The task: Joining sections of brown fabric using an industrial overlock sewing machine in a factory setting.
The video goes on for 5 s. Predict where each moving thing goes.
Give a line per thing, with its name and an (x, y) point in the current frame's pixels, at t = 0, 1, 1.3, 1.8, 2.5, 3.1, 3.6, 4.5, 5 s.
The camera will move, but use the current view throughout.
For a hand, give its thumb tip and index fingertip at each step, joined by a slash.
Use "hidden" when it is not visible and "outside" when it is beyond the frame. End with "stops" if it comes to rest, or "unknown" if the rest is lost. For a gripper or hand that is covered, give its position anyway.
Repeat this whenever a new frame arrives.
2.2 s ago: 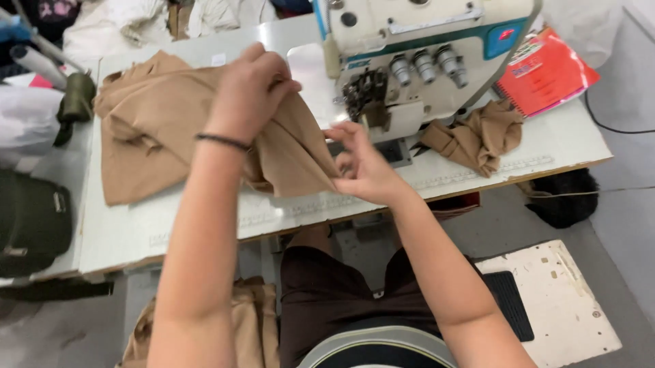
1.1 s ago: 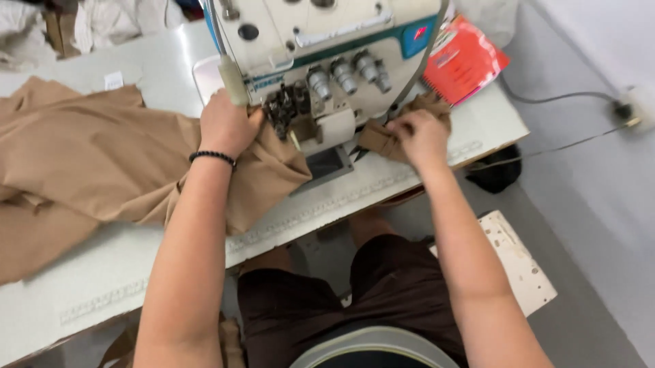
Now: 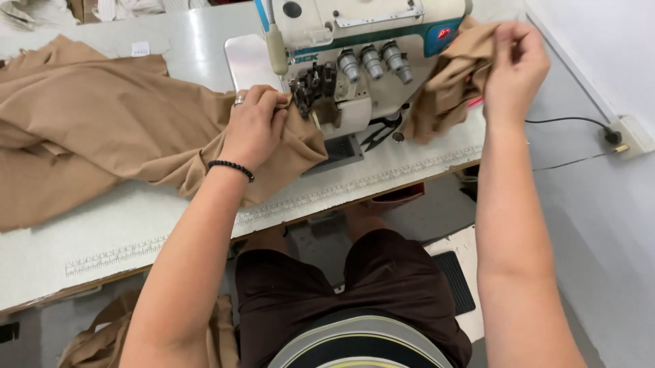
large brown garment: (128, 128) (184, 127) (184, 127) (184, 127) (184, 127) (184, 127) (177, 120) (211, 108) (214, 102)
bunch of brown fabric strips: (452, 82) (394, 144) (425, 132) (416, 132) stops
brown fabric cuff band: hidden hidden (494, 89) (339, 189) (307, 203) (312, 199) (316, 172) (310, 178) (308, 195)
left hand: (280, 109)/(285, 101) (364, 211)/(371, 171) (404, 152)/(392, 125) (315, 184)/(334, 171) (306, 226)/(311, 183) (290, 211)/(302, 202) (299, 156)/(300, 152) (313, 176)/(314, 171) (297, 186)/(302, 197)
right hand: (505, 28)/(500, 40) (435, 146)/(445, 141) (499, 77)/(497, 83) (373, 165)/(356, 152) (321, 198)/(318, 194) (329, 192)/(305, 169) (310, 168)/(319, 162) (311, 176)/(330, 175) (314, 198)/(335, 203)

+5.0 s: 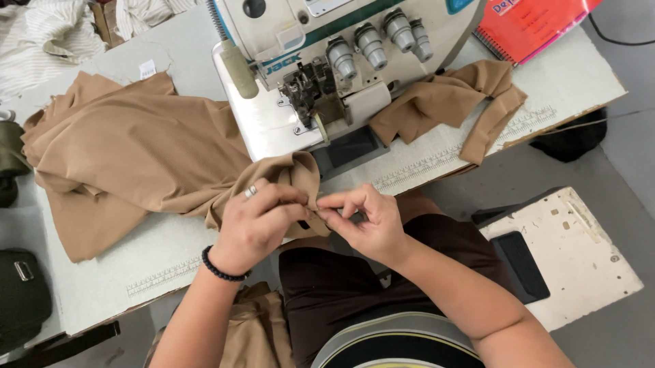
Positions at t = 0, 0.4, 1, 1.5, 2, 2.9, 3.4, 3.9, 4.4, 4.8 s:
large brown garment: (154, 158) (148, 159) (143, 166) (132, 177) (101, 206) (132, 173) (148, 150) (139, 145) (124, 152) (101, 165)
brown fabric cuff band: (312, 213) (309, 220) (313, 224) (325, 216) (294, 225) (289, 143) (294, 135) (296, 133) (294, 131) (287, 123)
left hand: (296, 207)/(306, 216) (287, 221)/(300, 228) (309, 222)/(303, 218) (305, 219)/(288, 212) (287, 237)/(263, 235) (266, 122)/(260, 121) (274, 114)/(254, 96) (278, 97)/(259, 86) (273, 80)/(257, 53) (275, 162)/(282, 133)
right hand: (321, 213)/(345, 217) (317, 222)/(341, 232) (314, 225)/(344, 230) (330, 208)/(346, 214) (314, 215)/(303, 227) (304, 140)/(299, 138) (314, 138)/(306, 134) (312, 124)/(326, 114) (312, 122)/(329, 124) (314, 119)/(325, 116)

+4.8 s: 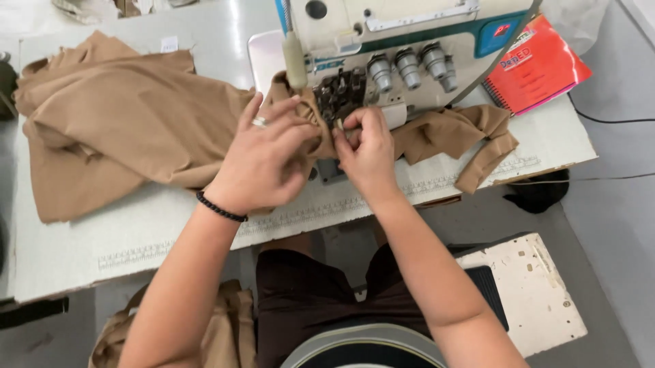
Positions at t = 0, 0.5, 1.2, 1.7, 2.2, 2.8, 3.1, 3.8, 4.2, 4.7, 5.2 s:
large brown garment: (148, 123) (139, 136) (131, 137) (161, 138) (172, 131) (181, 132) (181, 127) (182, 127) (169, 133) (167, 141) (167, 135)
brown fabric cuff band: (315, 125) (303, 148) (293, 143) (323, 162) (320, 164) (310, 171) (309, 158) (315, 163) (335, 174) (325, 160) (321, 165)
left hand: (297, 159)/(311, 133) (305, 187)/(316, 135) (275, 151)/(291, 132) (301, 163)/(299, 143) (306, 164)/(310, 138) (284, 164)/(291, 132) (260, 155)/(283, 119) (255, 162)/(291, 130) (294, 151)/(309, 120) (311, 246)/(301, 236) (306, 214)/(300, 209)
right hand: (340, 127)/(351, 126) (309, 159)/(314, 134) (295, 157)/(295, 142) (319, 189)/(325, 190) (316, 201)/(317, 212) (318, 205)/(329, 207) (328, 180)/(334, 190) (334, 187)/(342, 192) (331, 217)/(351, 204) (339, 183)/(343, 175) (325, 226)/(334, 206)

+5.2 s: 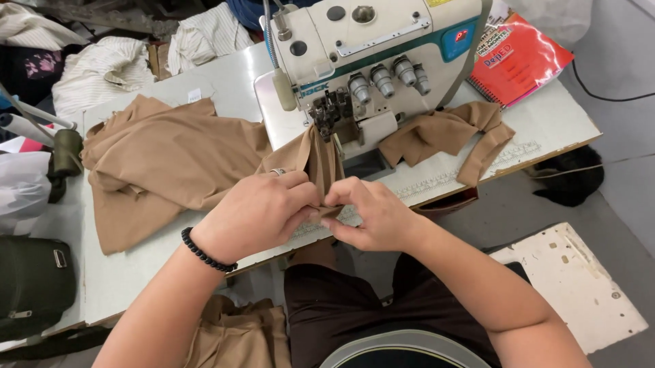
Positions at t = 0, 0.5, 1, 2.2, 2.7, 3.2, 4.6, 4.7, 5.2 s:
large brown garment: (189, 158) (201, 156) (199, 156) (215, 158) (215, 159) (218, 157) (201, 151) (200, 152) (196, 147)
left hand: (307, 212)/(302, 209) (322, 215)/(317, 212) (323, 222)/(322, 222) (318, 236)/(305, 238) (343, 242)/(332, 240) (335, 243)/(324, 244) (298, 185)/(292, 175) stops
right hand: (326, 222)/(330, 202) (334, 221)/(342, 216) (333, 222)/(350, 222) (336, 166)/(339, 169) (330, 162)/(330, 164) (331, 161)/(341, 180) (334, 194)/(334, 187) (332, 195)/(332, 191) (323, 190)/(323, 166)

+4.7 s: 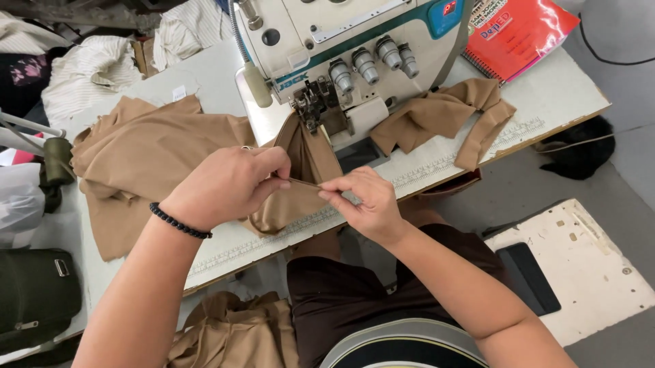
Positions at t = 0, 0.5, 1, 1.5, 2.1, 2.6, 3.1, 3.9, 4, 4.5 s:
large brown garment: (176, 158) (171, 153) (176, 158) (166, 156) (167, 159) (158, 145) (167, 153) (180, 161) stops
brown fabric cuff band: (309, 175) (306, 172) (319, 185) (319, 166) (307, 154) (316, 158) (323, 164) (317, 167) (317, 165) (314, 157)
left hand: (281, 185)/(275, 177) (280, 183)/(273, 175) (312, 188)/(301, 175) (287, 148)/(275, 145) (325, 217)/(319, 215) (284, 151)/(287, 155) (299, 164)/(297, 164) (331, 221)/(330, 214) (327, 220)/(329, 213) (345, 220)/(336, 219)
right hand: (322, 192)/(321, 189) (311, 188)/(310, 163) (330, 222)/(340, 213) (338, 196)/(350, 196) (338, 199)/(348, 206) (329, 183)/(334, 175) (345, 202)/(358, 201) (337, 168)/(353, 156) (337, 166)/(351, 157) (330, 156)/(345, 149)

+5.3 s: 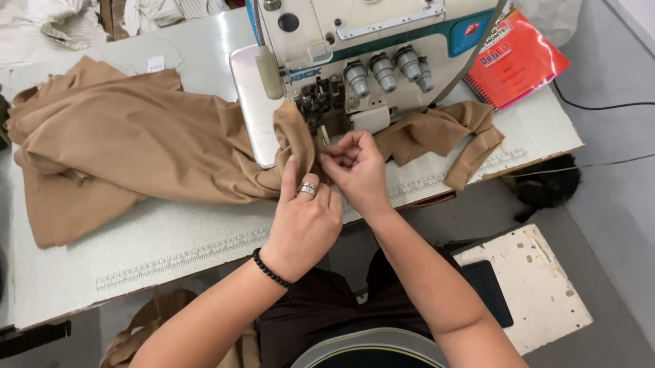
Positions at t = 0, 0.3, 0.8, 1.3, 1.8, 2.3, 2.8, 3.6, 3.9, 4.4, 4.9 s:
large brown garment: (154, 143) (144, 146) (133, 146) (122, 151) (130, 142) (113, 152) (107, 165) (115, 172) (129, 172) (135, 171) (125, 181)
bunch of brown fabric strips: (440, 132) (440, 132) (440, 132) (440, 132) (433, 117) (456, 117) stops
brown fabric cuff band: (302, 143) (300, 142) (284, 125) (270, 116) (263, 112) (262, 118) (264, 123) (279, 240) (284, 252) (270, 245) (269, 254)
black thread snips: hidden hidden hidden hidden (392, 140) (395, 154) (398, 158) (404, 166) stops
left hand: (328, 196)/(326, 196) (326, 198)/(324, 197) (320, 171)/(319, 157) (299, 150)/(301, 129) (282, 135)/(273, 113) (286, 140)/(275, 119) (278, 130)/(273, 135) (288, 285)/(293, 280) (279, 297)/(269, 276) (216, 256)/(229, 254) (239, 270)/(256, 261)
right hand: (321, 157)/(341, 146) (322, 154)/(343, 148) (325, 152)/(339, 146) (349, 168)/(357, 165) (445, 103)/(446, 98) (400, 157)/(396, 145) (306, 128)/(306, 116) (308, 250)/(306, 209) (301, 242)/(304, 226) (308, 233)/(308, 218) (291, 248)/(286, 235)

